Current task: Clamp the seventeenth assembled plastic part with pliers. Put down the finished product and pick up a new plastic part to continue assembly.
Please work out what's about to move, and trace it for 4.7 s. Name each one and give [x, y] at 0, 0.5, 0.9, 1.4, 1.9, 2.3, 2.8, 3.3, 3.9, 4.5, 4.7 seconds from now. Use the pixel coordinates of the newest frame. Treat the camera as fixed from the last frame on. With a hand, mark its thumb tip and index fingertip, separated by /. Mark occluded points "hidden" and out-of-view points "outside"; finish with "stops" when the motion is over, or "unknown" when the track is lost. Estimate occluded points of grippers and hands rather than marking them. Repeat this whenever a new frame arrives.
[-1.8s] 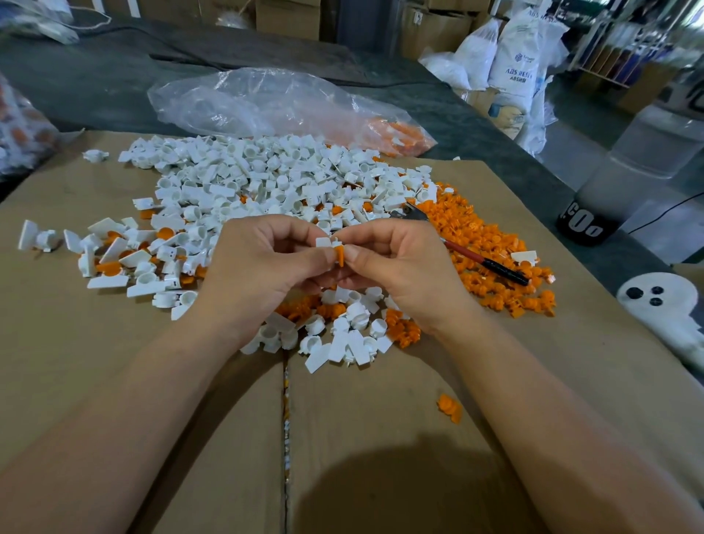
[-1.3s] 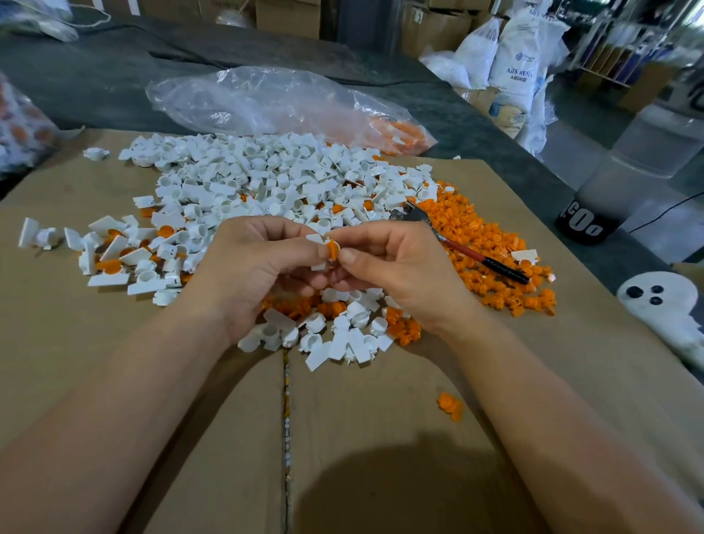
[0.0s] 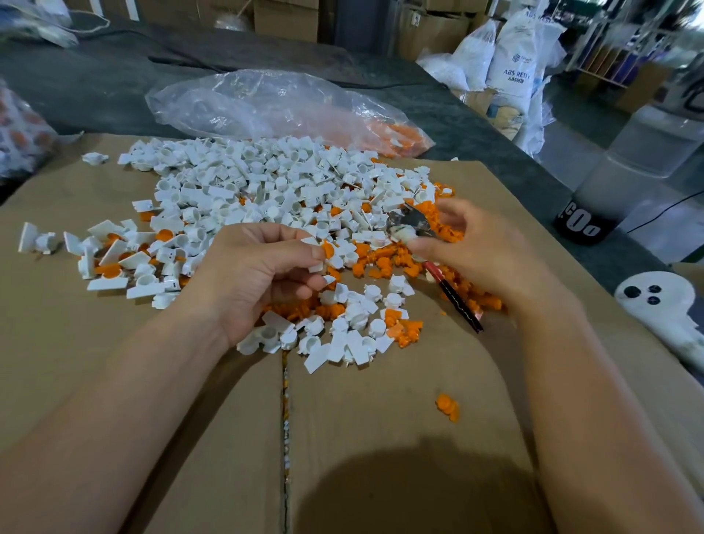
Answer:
red-handled pliers with taped wrap: [430, 265] [438, 256] [438, 216] [392, 247] [377, 263] [380, 266] [370, 272] [366, 275] [379, 262] [430, 244] [431, 244]
assembled white and orange plastic part: [321, 249] [318, 244] [302, 224] [286, 208] [283, 202] [284, 203] [278, 211] [274, 210] [275, 207] hidden hidden
left hand: [327, 261]/[319, 254] [325, 256]/[316, 247] [310, 233]/[303, 227] [291, 210]/[287, 210] [288, 205]/[284, 206] [295, 209]/[287, 208] [286, 216]/[284, 214] [281, 220]/[278, 214] [281, 212]/[272, 207] [175, 224]/[193, 181] [174, 224]/[190, 180]
right hand: [402, 242]/[426, 202] [428, 277]/[448, 255] [432, 229]/[429, 216] [376, 257]/[384, 259] [357, 276]/[351, 254] [358, 282]/[368, 280] [356, 282]/[366, 283] [352, 283]/[355, 280] [364, 270]/[369, 263] [403, 252]/[435, 207] [405, 253]/[440, 215]

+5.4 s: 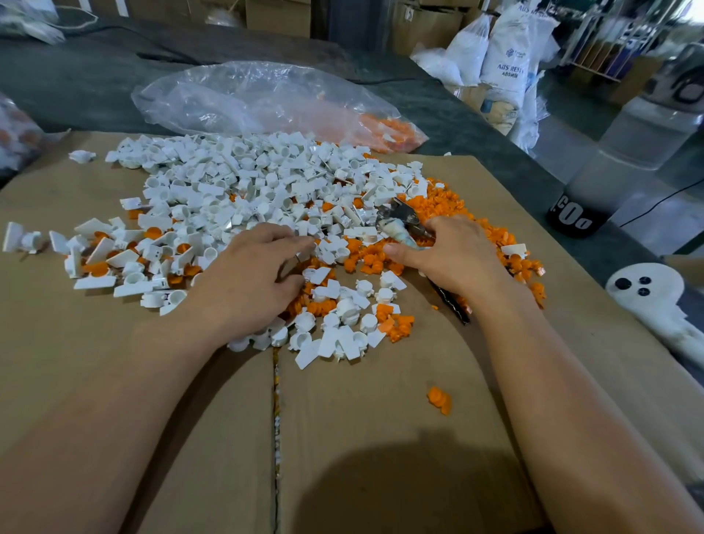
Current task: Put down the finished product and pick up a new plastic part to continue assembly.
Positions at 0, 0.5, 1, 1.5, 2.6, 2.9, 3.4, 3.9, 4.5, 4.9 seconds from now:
red-handled pliers with taped wrap: [418, 249] [420, 251] [439, 243] stops
white plastic housing: hidden hidden hidden hidden [306, 236] [306, 237] [318, 241] [320, 243] [312, 249] [305, 242]
orange plastic insert: hidden hidden hidden [341, 267] [344, 231] [318, 240] [330, 236] [331, 243] [320, 247] [318, 247]
left hand: [301, 267]/[316, 229] [291, 272]/[305, 251] [293, 275]/[302, 255] [336, 269]/[335, 245] [307, 235]/[318, 219] [310, 243]/[320, 224] [326, 254]/[326, 226] [330, 252]/[330, 229] [316, 250]/[315, 226] [318, 258]/[306, 252]
right hand: [379, 243]/[421, 234] [389, 216]/[396, 199] [339, 258]/[332, 247] [343, 257]/[337, 252] [337, 236]/[335, 221] [315, 249]/[314, 228] [330, 236]/[328, 229] [329, 240]/[328, 246] [311, 262]/[307, 234] [309, 269]/[306, 232]

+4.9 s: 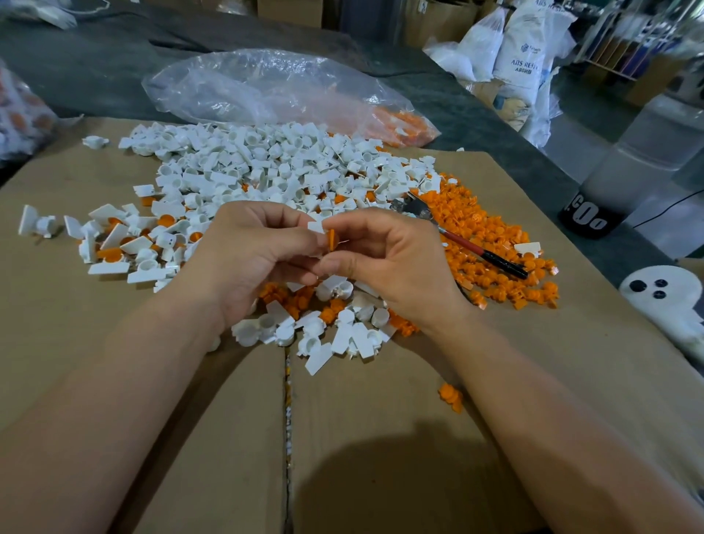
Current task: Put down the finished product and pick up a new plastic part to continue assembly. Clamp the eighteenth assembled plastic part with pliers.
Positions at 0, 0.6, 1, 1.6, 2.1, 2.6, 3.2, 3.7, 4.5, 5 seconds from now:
red-handled pliers with taped wrap: [453, 238] [453, 238] [453, 238] [453, 238] [453, 238] [453, 238] [453, 238] [453, 238] [443, 247] [439, 210]
white plastic housing: [319, 233] [316, 237] [316, 237] [322, 242] [327, 237] [323, 240] [319, 240] [320, 240] [313, 227] [293, 207]
orange plastic insert: [332, 239] [329, 239] [329, 240] [334, 247] [338, 248] [335, 250] [332, 243] [332, 243] [326, 228] [307, 205]
left hand: [332, 250]/[320, 244] [327, 250]/[318, 243] [327, 254]/[321, 246] [330, 259]/[324, 252] [336, 256]/[330, 248] [332, 254]/[325, 250] [331, 255]/[324, 248] [332, 256]/[325, 249] [322, 239]/[316, 233] [307, 210]/[299, 209]
right hand: [322, 261]/[320, 223] [332, 256]/[322, 208] [328, 257]/[319, 218] [333, 259]/[327, 212] [338, 248]/[333, 237] [338, 251]/[328, 239] [331, 258]/[327, 210] [329, 258]/[326, 210] [433, 264]/[458, 254] [419, 209]/[428, 204]

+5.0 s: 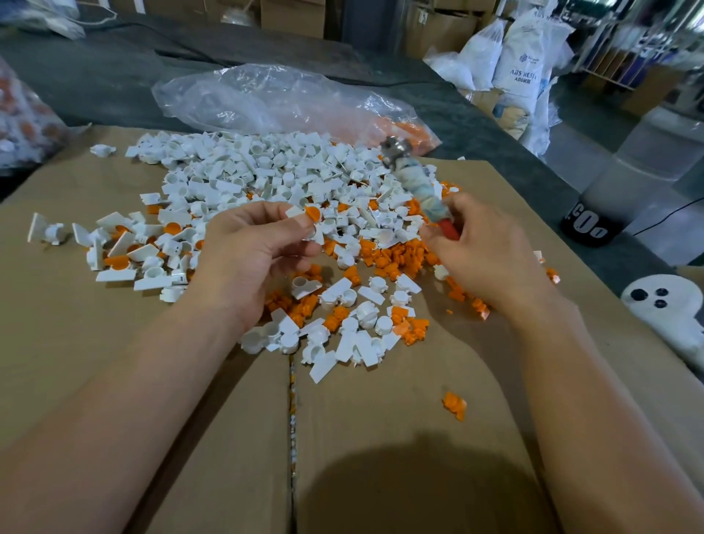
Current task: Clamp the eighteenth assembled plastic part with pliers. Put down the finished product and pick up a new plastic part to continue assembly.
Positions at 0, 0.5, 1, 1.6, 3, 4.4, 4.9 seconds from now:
red-handled pliers with taped wrap: [443, 220] [393, 255] [393, 263] [376, 270] [440, 250] [434, 254] [462, 251]
white plastic housing: [299, 216] [290, 202] [291, 205] [280, 208] hidden hidden hidden
orange plastic insert: [312, 214] [304, 200] [305, 202] [292, 205] hidden hidden hidden
white plastic housing: hidden hidden hidden hidden hidden [314, 232] [336, 245]
left hand: [313, 219]/[305, 218] [304, 204]/[296, 206] [305, 207]/[299, 206] [294, 216]/[290, 212] [207, 199]/[213, 191] [310, 220]/[318, 213] [328, 240]/[334, 230]
right hand: [422, 218]/[431, 213] [358, 260]/[366, 234] [351, 268]/[375, 276] [342, 270]/[357, 271] [403, 251]/[443, 232] [401, 222]/[406, 211] [379, 250]/[372, 245]

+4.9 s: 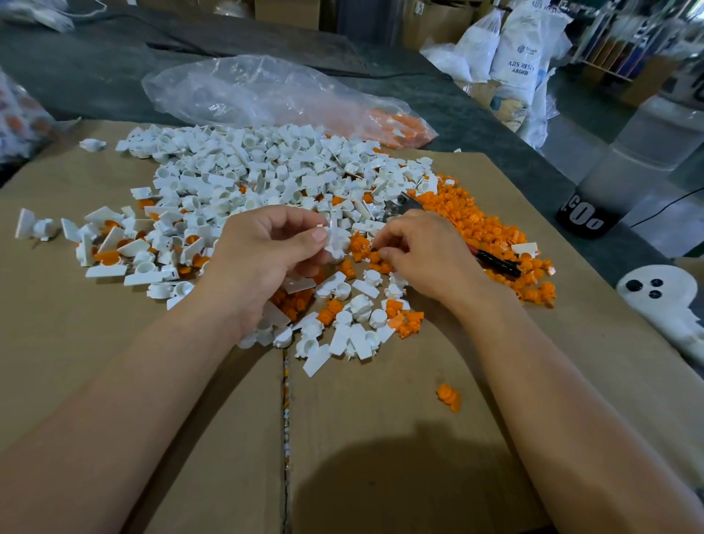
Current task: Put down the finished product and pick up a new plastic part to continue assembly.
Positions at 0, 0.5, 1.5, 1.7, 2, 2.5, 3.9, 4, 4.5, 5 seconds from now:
white plastic housing: [330, 238] [323, 229] [336, 244] [335, 246] [328, 239] [325, 227] [317, 231] [317, 233] [320, 239] [323, 233]
orange plastic insert: [375, 257] [389, 225] [346, 245] [341, 248] [336, 250] [335, 235] [329, 236] [330, 237] [332, 244] [337, 242]
left hand: [322, 233]/[328, 223] [326, 238]/[326, 202] [344, 266]/[347, 229] [339, 248]/[340, 223] [334, 253]/[340, 240] [336, 241]/[334, 229] [325, 248]/[322, 242] [327, 249]/[327, 245] [331, 258]/[328, 250] [334, 250]/[330, 244]
right hand: [375, 243]/[367, 238] [394, 210]/[385, 211] [344, 242]/[337, 235] [339, 246]/[330, 237] [333, 253]/[326, 234] [331, 238]/[332, 210] [337, 253]/[327, 208] [333, 253]/[326, 212] [332, 251]/[328, 206] [333, 254]/[332, 227]

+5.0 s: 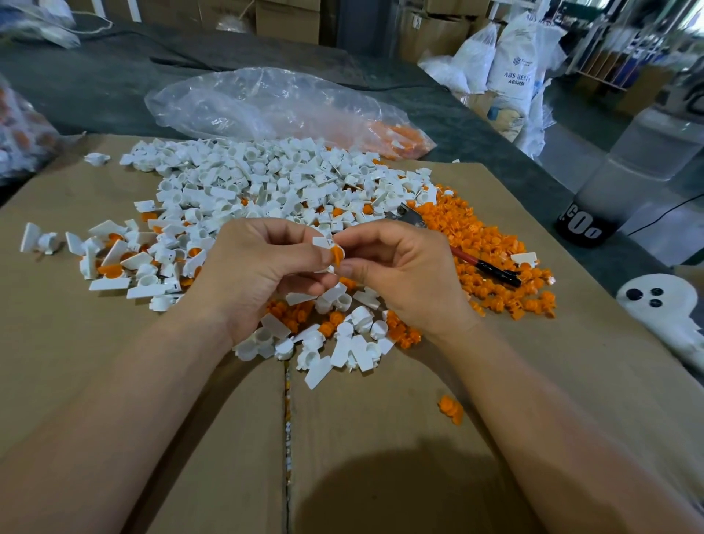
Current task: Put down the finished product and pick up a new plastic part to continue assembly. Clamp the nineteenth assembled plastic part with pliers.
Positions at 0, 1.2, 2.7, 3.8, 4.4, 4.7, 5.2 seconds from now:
red-handled pliers with taped wrap: [454, 251] [454, 251] [433, 230] [387, 268] [384, 271] [377, 272] [411, 246]
white plastic housing: [324, 246] [324, 247] [295, 223] [285, 208] [279, 213] [272, 211] [270, 209]
orange plastic insert: [338, 254] [337, 254] [308, 223] [300, 206] [294, 209] [287, 207] [283, 203]
left hand: [335, 262]/[331, 257] [333, 266]/[332, 257] [309, 232]/[302, 226] [298, 211]/[292, 210] [294, 216]/[292, 215] [288, 216]/[285, 215] [289, 208]/[295, 219]
right hand: [334, 266]/[333, 239] [337, 258]/[334, 223] [432, 244]/[420, 214] [349, 268]/[354, 257] [344, 273]/[359, 269] [343, 270]/[354, 268] [376, 240]/[388, 230]

